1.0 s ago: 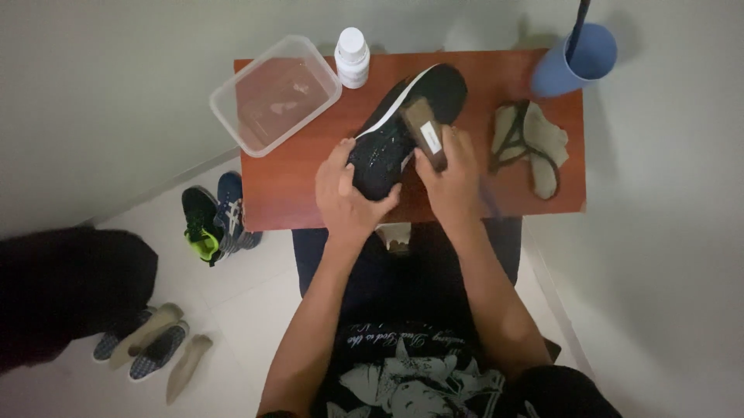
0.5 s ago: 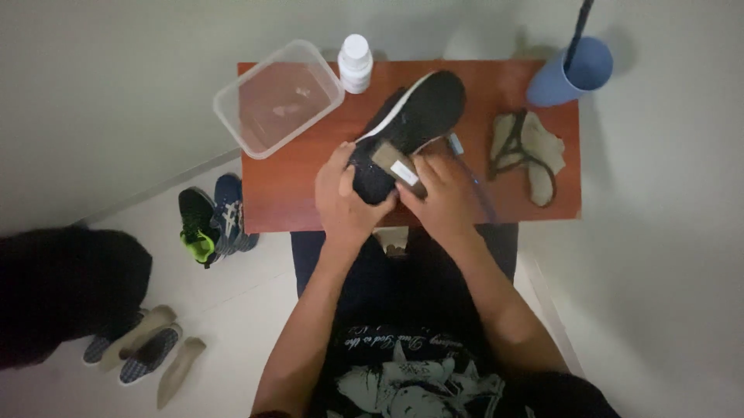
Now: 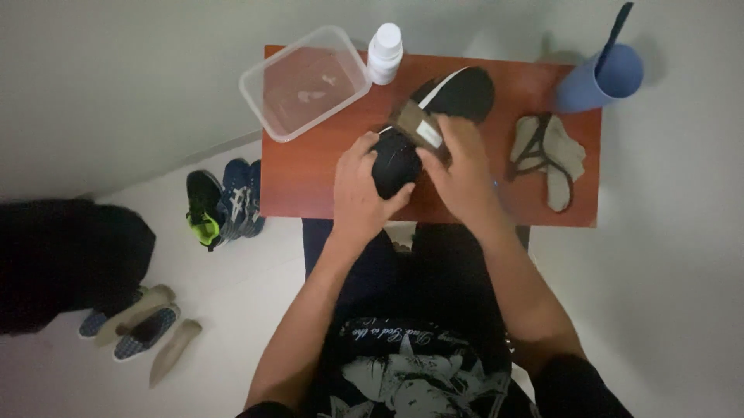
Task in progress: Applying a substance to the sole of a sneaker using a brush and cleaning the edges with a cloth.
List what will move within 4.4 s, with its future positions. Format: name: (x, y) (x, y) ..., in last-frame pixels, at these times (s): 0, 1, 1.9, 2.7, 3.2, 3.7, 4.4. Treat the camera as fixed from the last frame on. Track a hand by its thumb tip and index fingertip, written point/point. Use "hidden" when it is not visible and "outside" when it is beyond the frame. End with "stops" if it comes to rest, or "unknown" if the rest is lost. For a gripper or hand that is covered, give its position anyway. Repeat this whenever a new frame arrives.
brown wooden brush with white label: (423, 130) (304, 95) stops
beige cloth with dark trim: (546, 158) (546, 158) (556, 162) (540, 156) (476, 151) (517, 138) (473, 128)
black sneaker with white midsole: (428, 125) (416, 143) (416, 143) (416, 143) (416, 143) (427, 135) (417, 128)
left hand: (411, 182)/(379, 155) (316, 143)/(295, 108) (508, 207)/(531, 169) (563, 218)/(567, 172) (493, 134)/(483, 142) (428, 134)/(425, 110) (409, 196)/(388, 129)
right hand: (421, 148)/(429, 118) (320, 95)/(308, 83) (529, 180)/(531, 148) (572, 166)/(570, 172) (469, 151)/(489, 128) (573, 130)/(585, 140) (406, 147)/(409, 116)

